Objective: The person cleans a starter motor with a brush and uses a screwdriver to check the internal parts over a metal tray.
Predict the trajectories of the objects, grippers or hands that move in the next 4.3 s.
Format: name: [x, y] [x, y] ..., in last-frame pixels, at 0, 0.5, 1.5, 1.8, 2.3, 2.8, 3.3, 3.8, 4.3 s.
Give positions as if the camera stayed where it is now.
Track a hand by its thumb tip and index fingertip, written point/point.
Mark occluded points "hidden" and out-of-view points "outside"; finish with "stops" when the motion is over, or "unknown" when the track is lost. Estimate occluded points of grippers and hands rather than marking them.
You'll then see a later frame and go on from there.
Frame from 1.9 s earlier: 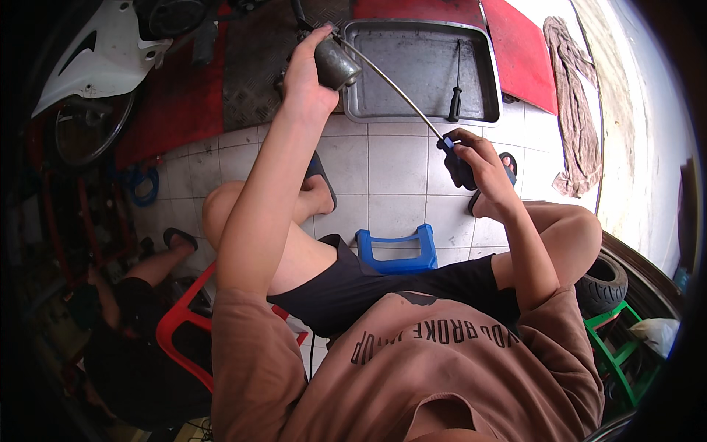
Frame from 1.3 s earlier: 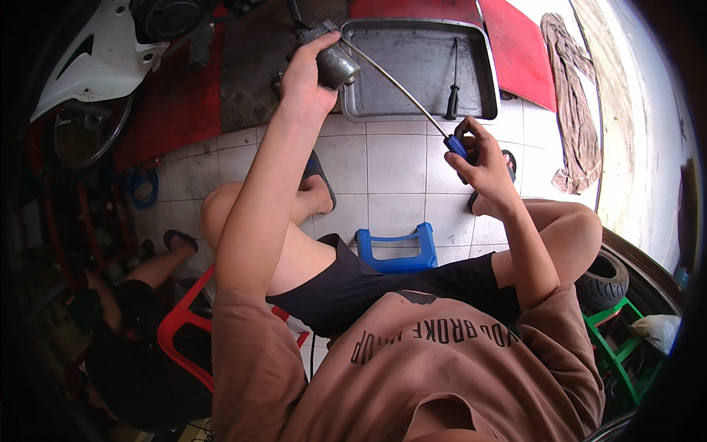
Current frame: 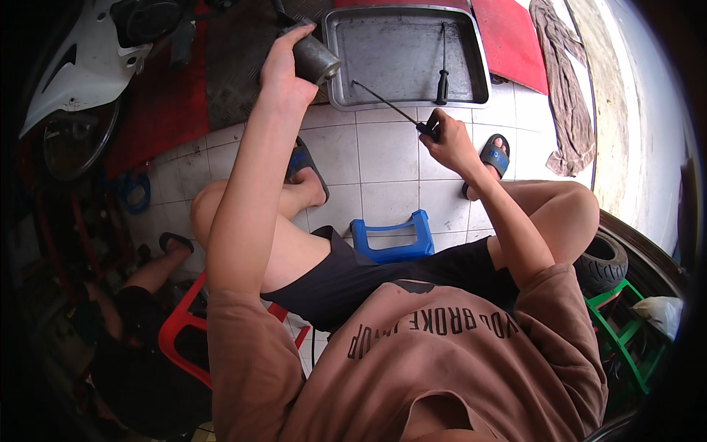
gray metal starter motor: [315, 57] [311, 60] [294, 49] [293, 49] [292, 49] [291, 52] [283, 46] stops
long screwdriver with blue and black handle: [401, 113] [396, 113] [388, 84] [386, 83] [387, 89] [379, 83] [373, 77] [376, 74] [381, 73]
left hand: [311, 26]/[305, 28] [299, 22]/[300, 29] [246, 33]/[289, 20] [247, 36]/[289, 20] [244, 34]/[284, 14] [238, 45]/[274, 29] [226, 39]/[264, 22] [216, 31]/[262, 16] [239, 19]/[269, 6]
right hand: [424, 135]/[433, 127] [426, 134]/[434, 126] [432, 129]/[430, 122] [430, 129]/[428, 120] [438, 129]/[427, 150] [433, 130]/[434, 131] [427, 130]/[433, 123] [425, 128]/[433, 126] [433, 122]/[434, 118]

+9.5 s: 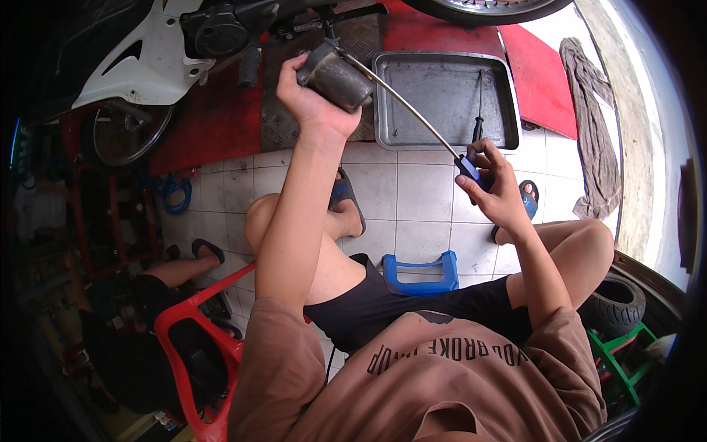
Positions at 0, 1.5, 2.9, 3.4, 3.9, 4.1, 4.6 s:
left hand: [301, 55]/[319, 51] [306, 53]/[329, 49] [296, 58]/[334, 41] [297, 55]/[327, 44] [297, 57]/[335, 41] [303, 56]/[332, 47] [302, 53]/[330, 45]
right hand: [461, 173]/[465, 166] [469, 170]/[471, 167] [469, 178]/[475, 157] [471, 172]/[472, 151] stops

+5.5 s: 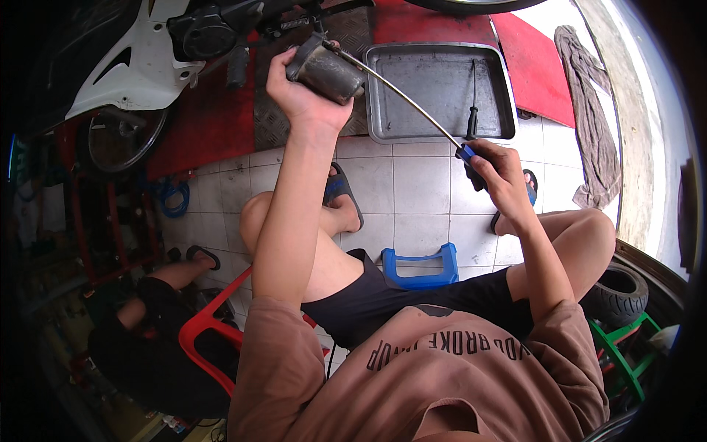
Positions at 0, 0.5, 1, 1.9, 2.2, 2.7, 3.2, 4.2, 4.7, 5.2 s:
left hand: [289, 54]/[321, 37] [290, 51]/[324, 36] [292, 51]/[326, 36] [288, 50]/[320, 34] [287, 50]/[318, 34] [286, 49]/[320, 34] [286, 49]/[321, 34] [290, 50]/[324, 36] [299, 48]/[334, 40] [309, 48]/[340, 43]
right hand: [473, 157]/[463, 155] [474, 156]/[463, 154] [473, 157]/[463, 155] [464, 160]/[463, 149] [462, 160]/[462, 146] [462, 156]/[460, 147] [458, 162]/[465, 145] [460, 161]/[466, 145] [466, 163]/[470, 149] [470, 164]/[473, 151]

